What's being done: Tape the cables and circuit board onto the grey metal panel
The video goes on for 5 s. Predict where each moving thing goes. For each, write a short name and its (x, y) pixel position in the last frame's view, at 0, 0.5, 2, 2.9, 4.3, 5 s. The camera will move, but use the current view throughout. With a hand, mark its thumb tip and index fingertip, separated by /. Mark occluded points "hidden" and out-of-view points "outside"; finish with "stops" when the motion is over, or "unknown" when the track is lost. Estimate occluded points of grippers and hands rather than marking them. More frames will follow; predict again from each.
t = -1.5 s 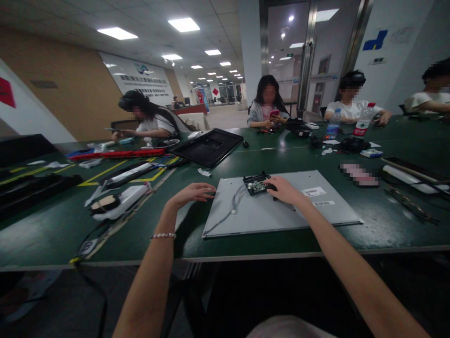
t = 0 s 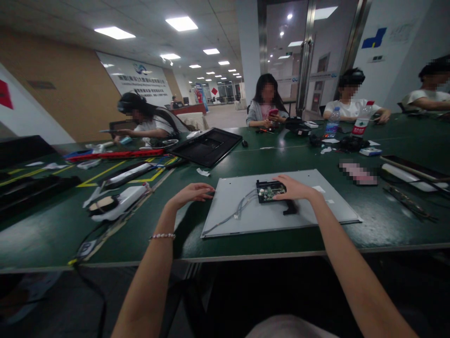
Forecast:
white tape strip: (203, 172) (205, 171) (269, 177) (263, 182) (269, 177) (268, 177)
left hand: (212, 190)/(215, 191) (212, 176)/(209, 169) (259, 179)/(266, 177) (266, 181)/(271, 179) (254, 184)/(257, 185) (251, 182)/(255, 182)
right hand: (274, 198)/(271, 179) (271, 192)/(270, 177) (270, 180)/(265, 175) (269, 178)/(267, 179) (281, 174)/(280, 172) (281, 175)/(280, 173)

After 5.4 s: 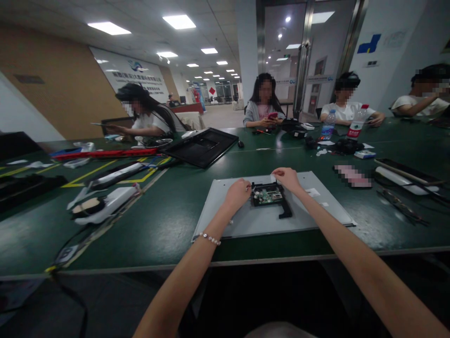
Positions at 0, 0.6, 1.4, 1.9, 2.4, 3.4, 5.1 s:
grey metal panel: (270, 205) (270, 205) (270, 205) (270, 205) (270, 205) (270, 205) (237, 206)
white tape strip: (262, 179) (261, 182) (251, 189) (254, 188) (254, 188) (259, 183) hidden
right hand: (275, 176)/(272, 175) (272, 181)/(268, 181) (259, 191)/(252, 190) (262, 186)/(257, 187) (263, 188)/(258, 189) (275, 180)/(270, 180) (279, 217)/(269, 192)

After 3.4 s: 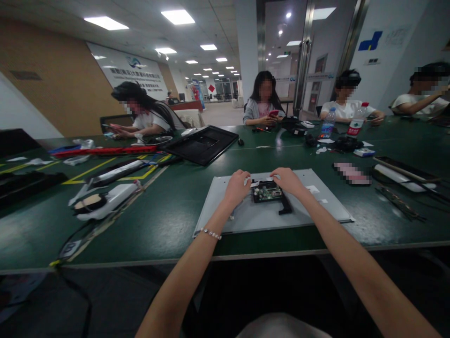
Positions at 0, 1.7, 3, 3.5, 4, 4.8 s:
grey metal panel: (270, 201) (237, 202) (201, 202) (194, 201) stops
right hand: (275, 177)/(270, 178) (278, 213)/(269, 190) (240, 208)/(242, 189) (229, 207)/(234, 191) stops

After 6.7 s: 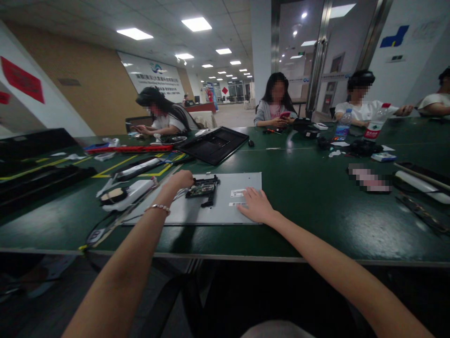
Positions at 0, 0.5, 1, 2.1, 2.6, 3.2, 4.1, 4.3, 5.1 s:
grey metal panel: (204, 198) (204, 198) (204, 198) (210, 199) (227, 201) (241, 202) (269, 203) stops
left hand: (192, 183)/(191, 185) (191, 173)/(191, 174) (212, 171)/(213, 172) (176, 182)/(173, 175) unknown

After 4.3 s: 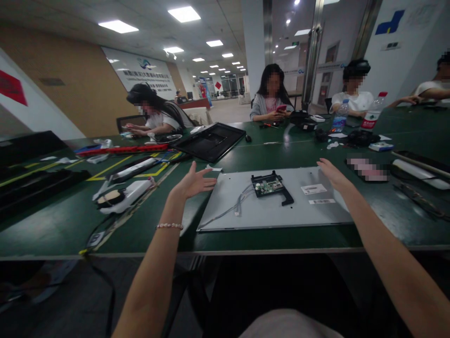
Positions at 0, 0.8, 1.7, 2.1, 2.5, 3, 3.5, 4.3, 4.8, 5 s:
left hand: (199, 162)/(214, 171) (239, 176)/(232, 171) (235, 176)/(232, 175) stops

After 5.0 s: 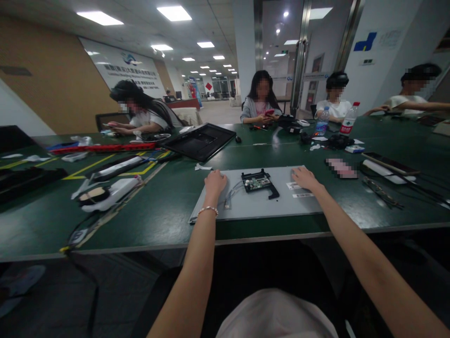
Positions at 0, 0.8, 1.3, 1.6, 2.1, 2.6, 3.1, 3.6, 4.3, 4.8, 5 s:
white tape strip: (202, 167) (202, 167) (202, 167) (202, 167) (202, 167) (200, 168) (203, 170) (220, 165) (257, 176) stops
left hand: (224, 175)/(221, 175) (224, 176)/(221, 175) (222, 176)/(220, 176) (223, 176)/(220, 177) (221, 178)/(218, 179) (196, 166)/(190, 164) (198, 172)/(197, 171) (214, 166)/(212, 167) (257, 175)/(256, 177) (257, 174)/(257, 175) (256, 174)/(260, 173)
right hand: (293, 174)/(292, 170) (287, 175)/(284, 170) (261, 189)/(256, 167) (264, 193)/(258, 171) (263, 189)/(259, 172) (265, 185)/(261, 171) (266, 188)/(261, 173) (266, 183)/(262, 170) (266, 179)/(260, 177) (283, 174)/(278, 160) (283, 177)/(276, 170)

